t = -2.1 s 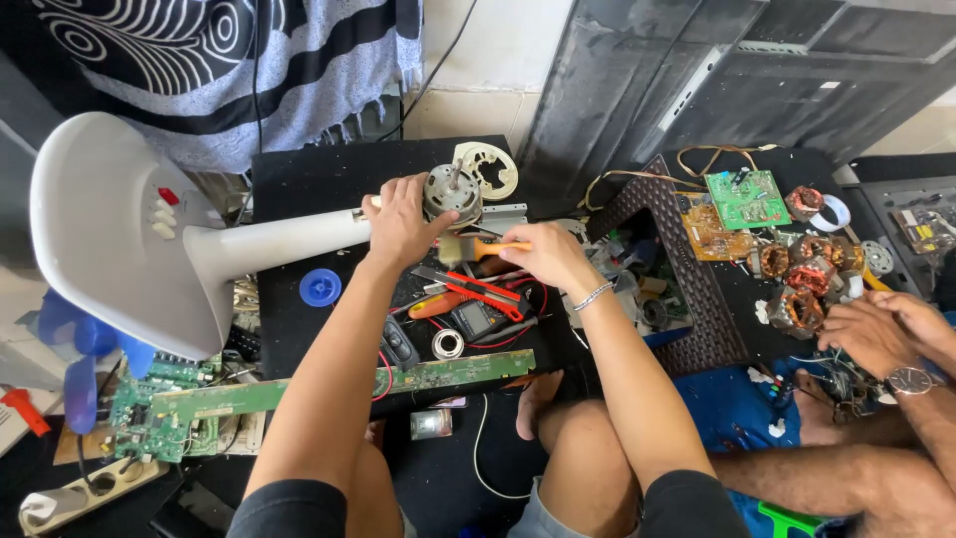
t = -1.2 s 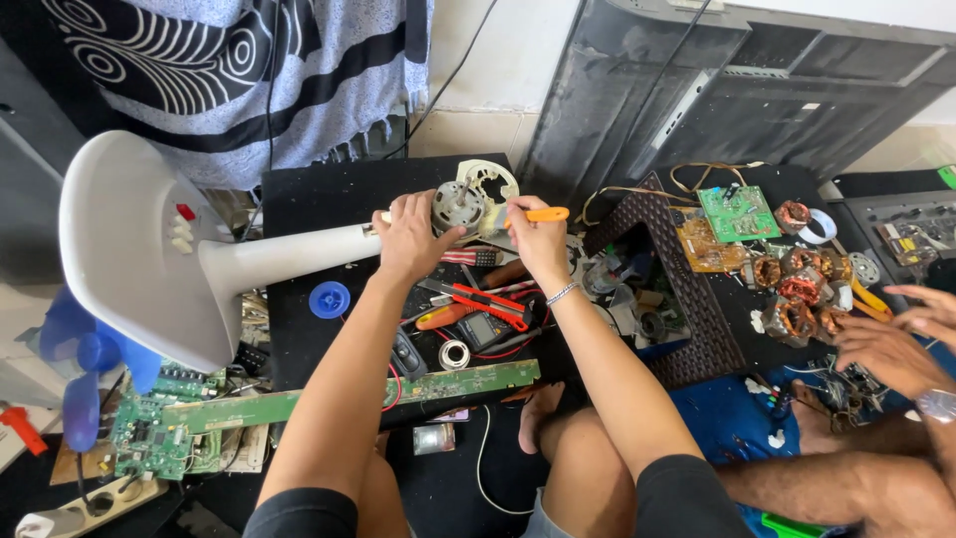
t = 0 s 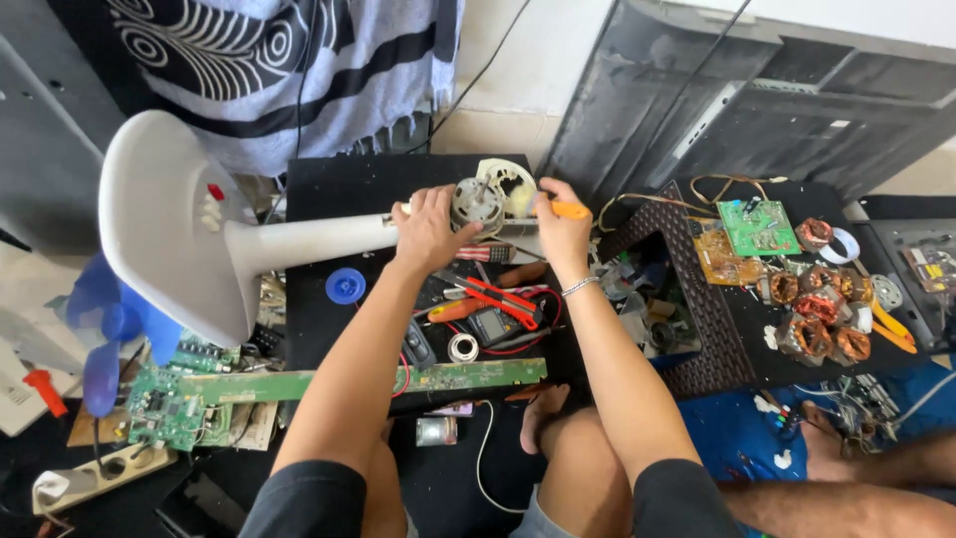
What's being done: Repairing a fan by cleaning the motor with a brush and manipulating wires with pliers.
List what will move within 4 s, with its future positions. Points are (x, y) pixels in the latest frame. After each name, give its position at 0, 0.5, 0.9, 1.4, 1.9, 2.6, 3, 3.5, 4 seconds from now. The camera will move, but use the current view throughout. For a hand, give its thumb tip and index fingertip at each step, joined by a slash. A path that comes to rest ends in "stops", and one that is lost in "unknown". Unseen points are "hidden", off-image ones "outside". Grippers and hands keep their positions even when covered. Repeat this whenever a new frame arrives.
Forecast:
orange-handled paintbrush: (550, 208) (495, 254) (477, 230) (482, 238) (468, 219) (476, 209) (461, 247) (473, 237) (457, 191)
left hand: (479, 227)/(453, 188) (443, 237)/(441, 177) (434, 232)/(441, 177) (439, 236)/(429, 172) (437, 237)/(429, 193) (439, 239)/(427, 188) (434, 236)/(427, 184) (423, 236)/(427, 188) (429, 232)/(419, 183)
right hand: (540, 197)/(541, 182) (486, 255)/(486, 246) (468, 231)/(465, 223) (473, 247)/(479, 250) (454, 221)/(453, 214) (468, 213)/(465, 204) (449, 244)/(452, 243) (461, 233)/(458, 232) (445, 188)/(443, 192)

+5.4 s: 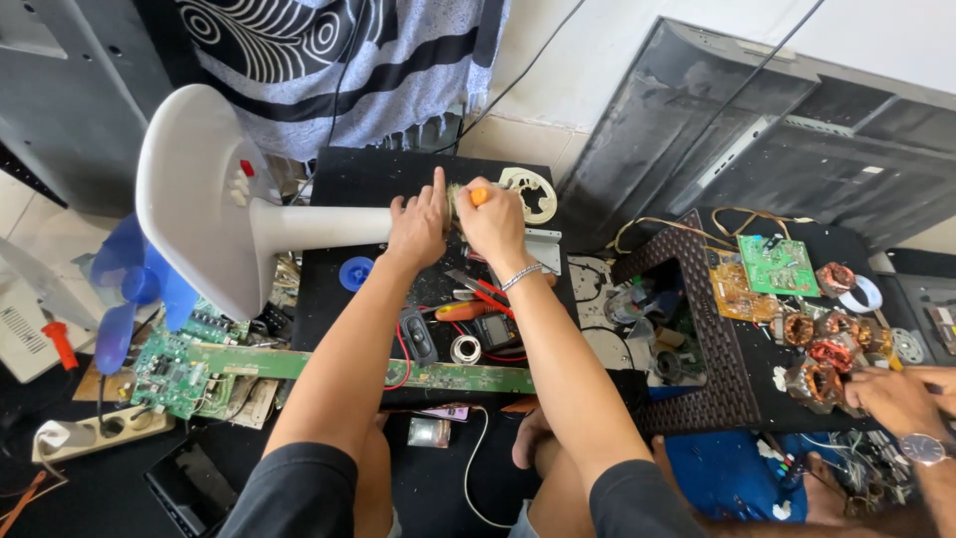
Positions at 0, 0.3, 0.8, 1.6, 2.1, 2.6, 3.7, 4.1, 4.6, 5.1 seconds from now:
orange-handled paintbrush: (474, 197) (509, 249) (569, 241) (570, 233) (556, 228) (547, 217) (564, 195) (554, 183) (568, 183) (549, 201)
white fan stand with exposed motor: (306, 227) (305, 227) (307, 229) (305, 227) (317, 225) (319, 223) (322, 220) (324, 220) (335, 219) (339, 220)
left hand: (434, 234)/(436, 169) (443, 234)/(440, 172) (445, 238)/(441, 176) (446, 237)/(447, 193) (520, 239)/(484, 179) (509, 245)/(486, 185) (511, 245)/(485, 184) stops
right hand: (458, 190)/(462, 202) (492, 253)/(490, 261) (569, 247)/(568, 235) (567, 232)/(566, 224) (559, 225)/(552, 223) (550, 210)/(547, 207) (550, 181)/(551, 179) (533, 176)/(532, 180) (549, 177)/(547, 181) (531, 206)/(531, 211)

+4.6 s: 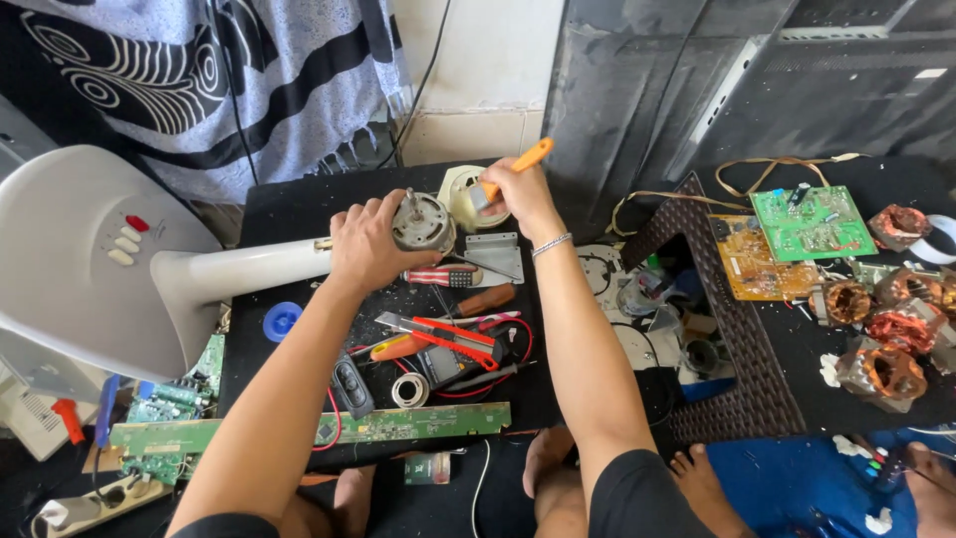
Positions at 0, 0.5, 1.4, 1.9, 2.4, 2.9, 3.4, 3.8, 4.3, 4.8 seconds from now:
orange-handled paintbrush: (505, 176) (483, 201) (472, 191) (493, 213) (501, 216) (521, 178) (508, 187) (508, 186) (501, 188) (498, 183)
right hand: (480, 174)/(481, 178) (462, 211)/(467, 217) (460, 219)/(464, 220) (465, 219)/(475, 219) (466, 211)/(471, 219) (541, 137)/(507, 159) (491, 173)/(486, 180) (490, 173)/(482, 180) (484, 177)/(480, 182) (468, 181)/(479, 179)

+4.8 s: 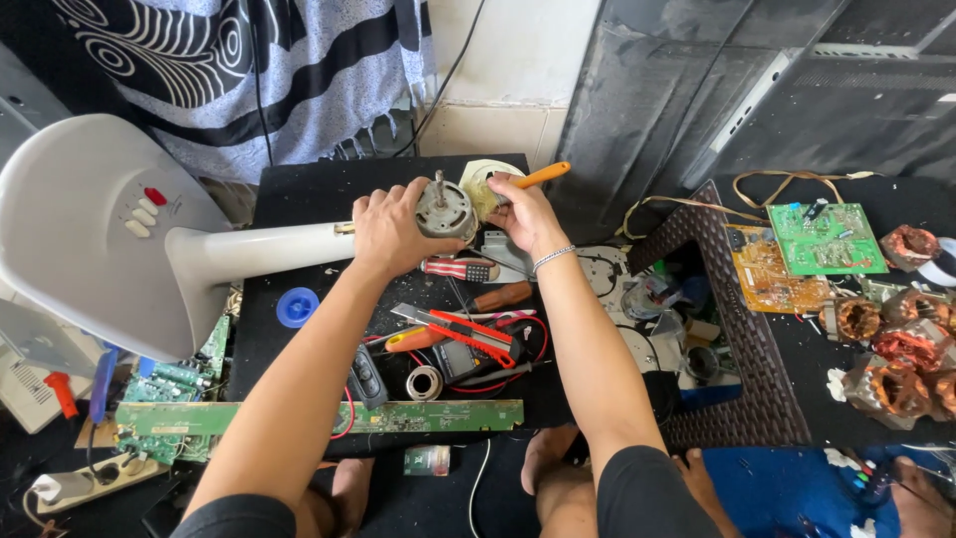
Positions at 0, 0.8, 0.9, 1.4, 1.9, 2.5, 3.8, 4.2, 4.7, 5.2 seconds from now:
right hand: (485, 180)/(495, 178) (479, 201)/(476, 190) (479, 200)/(475, 189) (477, 195)/(479, 184) (479, 195)/(485, 183) (479, 203)/(483, 192) (488, 193)/(488, 195) (486, 210)/(481, 202) (479, 194)/(475, 188) (476, 188)/(476, 181)

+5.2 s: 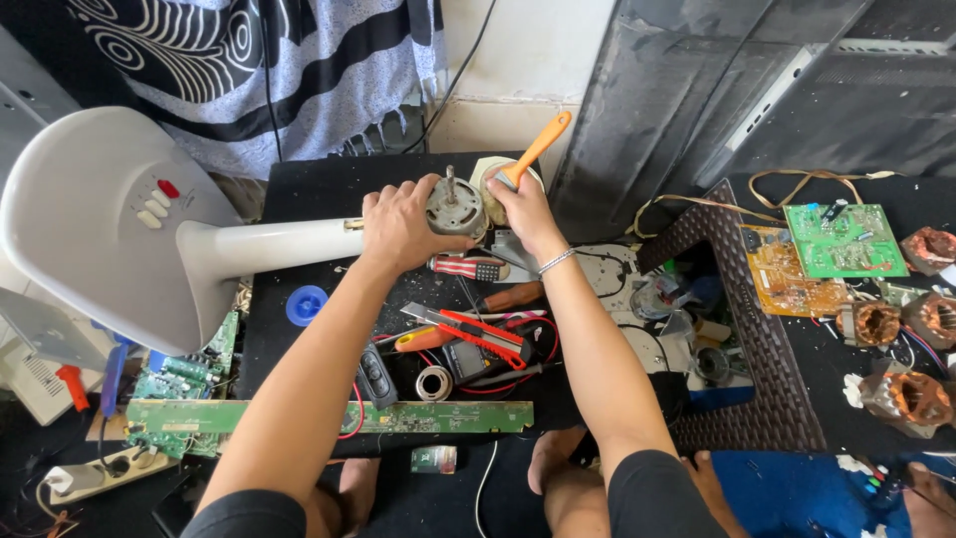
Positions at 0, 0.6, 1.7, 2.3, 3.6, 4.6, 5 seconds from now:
orange-handled paintbrush: (523, 164) (514, 177) (508, 160) (516, 163) (541, 218) (474, 228) (520, 206)
white fan stand with exposed motor: (249, 248) (249, 247) (253, 245) (254, 246) (238, 253) (237, 261) (231, 268)
left hand: (475, 246)/(436, 180) (473, 246)/(436, 182) (471, 255)/(437, 186) (467, 263)/(433, 196) (412, 256)/(389, 219) (407, 260)/(392, 230) (411, 284)/(391, 248)
right hand: (484, 182)/(484, 174) (493, 207)/(494, 202) (483, 179)/(479, 176) (489, 173)/(482, 166) (518, 229)/(508, 232) (439, 245)/(461, 250) (497, 198)/(502, 195)

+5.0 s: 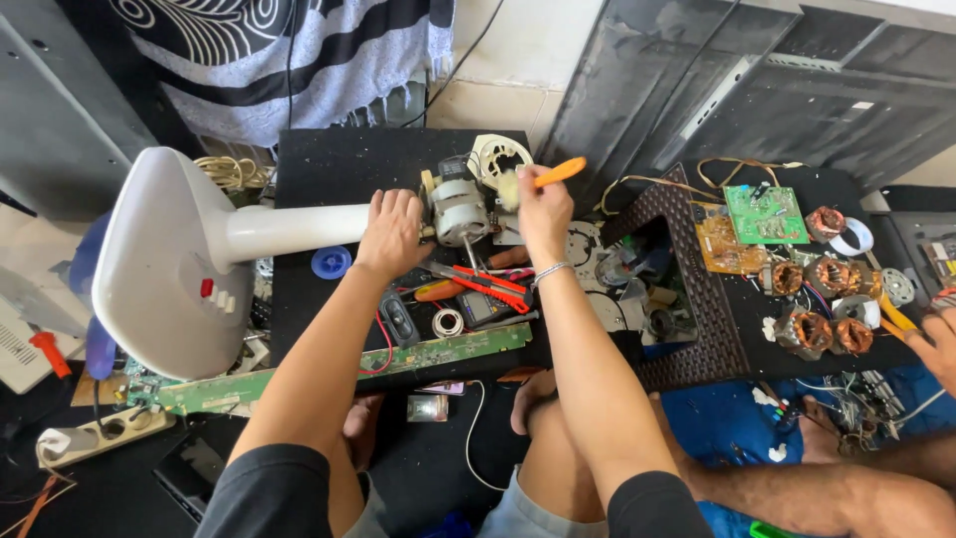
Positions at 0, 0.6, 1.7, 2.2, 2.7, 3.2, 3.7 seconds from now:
orange-handled paintbrush: (539, 179) (444, 210) (463, 175) (437, 166) (445, 162) (485, 152) (508, 138)
left hand: (430, 249)/(415, 215) (426, 255)/(414, 222) (435, 267)/(416, 225) stops
right hand: (521, 172)/(522, 170) (430, 218)/(423, 205) (455, 186)/(454, 183) (427, 179)/(418, 170) (430, 175)/(422, 167) (475, 167)/(475, 163) (495, 144)/(494, 146)

